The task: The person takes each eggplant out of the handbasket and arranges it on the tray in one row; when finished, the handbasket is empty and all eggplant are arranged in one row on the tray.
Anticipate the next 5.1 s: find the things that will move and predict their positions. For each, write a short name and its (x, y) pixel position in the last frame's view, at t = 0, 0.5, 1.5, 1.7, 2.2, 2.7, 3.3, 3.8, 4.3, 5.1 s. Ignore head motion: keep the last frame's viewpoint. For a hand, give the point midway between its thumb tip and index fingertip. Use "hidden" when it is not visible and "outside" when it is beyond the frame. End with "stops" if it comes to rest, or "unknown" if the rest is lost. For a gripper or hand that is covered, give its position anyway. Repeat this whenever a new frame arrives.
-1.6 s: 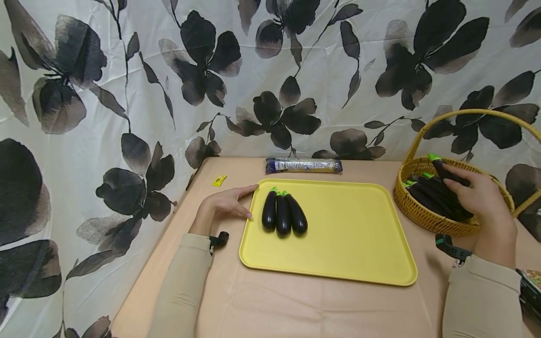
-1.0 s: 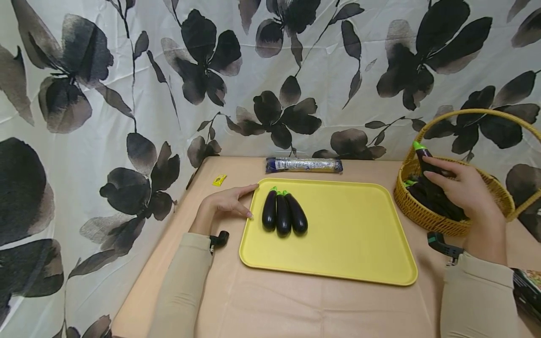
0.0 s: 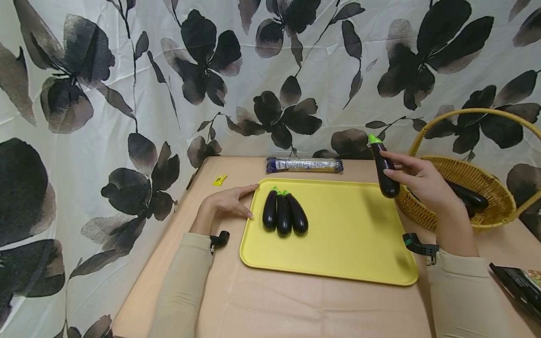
dark eggplant with green stem: (384, 168) (358, 178) (330, 202) (327, 206) (317, 214) (314, 215) stops
right hand: (384, 163) (355, 172) (323, 197) (319, 200) (309, 209) (305, 210) (305, 209) (308, 205) (329, 186) (375, 166)

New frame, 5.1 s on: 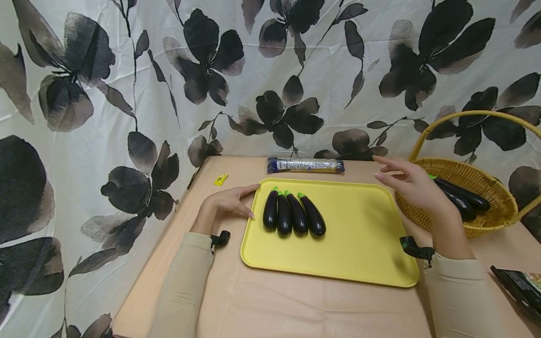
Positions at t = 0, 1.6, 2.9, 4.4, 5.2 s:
dark eggplant with green stem: (441, 201) (441, 201) hidden (440, 172) (407, 170)
right hand: (376, 167) (439, 186) unknown

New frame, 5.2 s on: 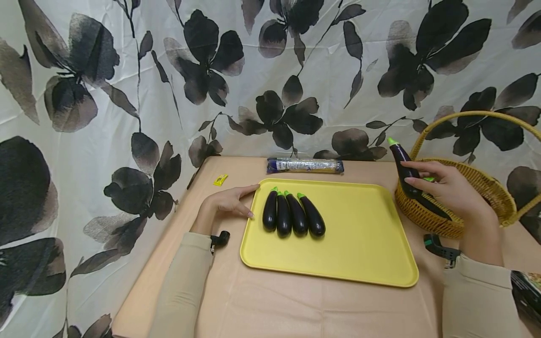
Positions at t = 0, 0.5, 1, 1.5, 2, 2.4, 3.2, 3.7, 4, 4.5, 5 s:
dark eggplant with green stem: (406, 170) (381, 175) (362, 182) (349, 190) (338, 205) (334, 211) (328, 214) stops
right hand: (408, 173) (381, 177) (361, 182) (347, 191) (334, 206) (329, 211) (324, 213) (323, 213) (326, 210) (354, 184) (393, 173)

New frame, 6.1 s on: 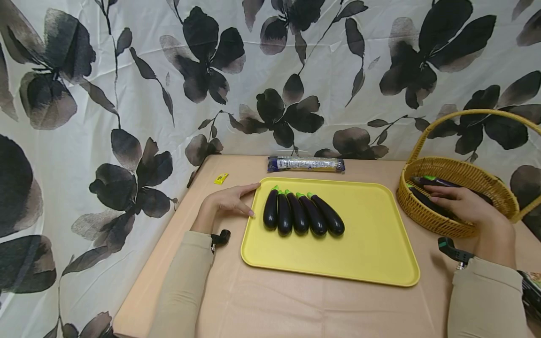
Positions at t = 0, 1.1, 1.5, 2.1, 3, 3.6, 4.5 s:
dark eggplant with green stem: (429, 203) (430, 199) (437, 193) (433, 182) (403, 180) (380, 185) (357, 192)
right hand: (431, 193) (429, 192) (435, 184) (432, 174) (402, 174) (377, 178) (352, 188)

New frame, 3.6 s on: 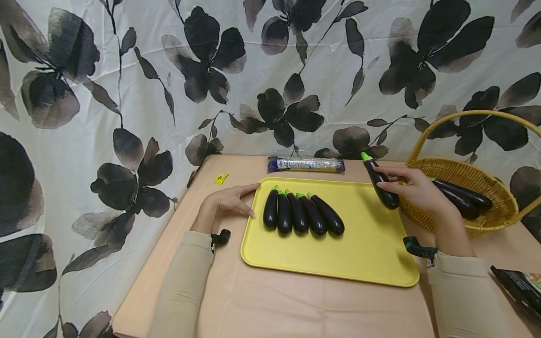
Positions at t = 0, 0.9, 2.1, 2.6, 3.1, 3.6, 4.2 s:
dark eggplant with green stem: (381, 182) (357, 190) (347, 206) stops
right hand: (377, 176) (352, 186) (340, 203) (339, 204) (339, 201) (344, 195) (374, 170)

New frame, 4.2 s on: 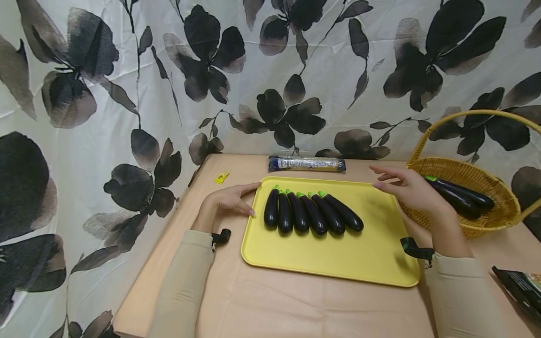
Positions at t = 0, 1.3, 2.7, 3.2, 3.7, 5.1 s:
dark eggplant with grayish stem: (454, 200) (454, 200) (443, 197) (441, 197) (439, 197) (441, 173)
right hand: (374, 176) (431, 170) (445, 191) (442, 196) (439, 199) (444, 171)

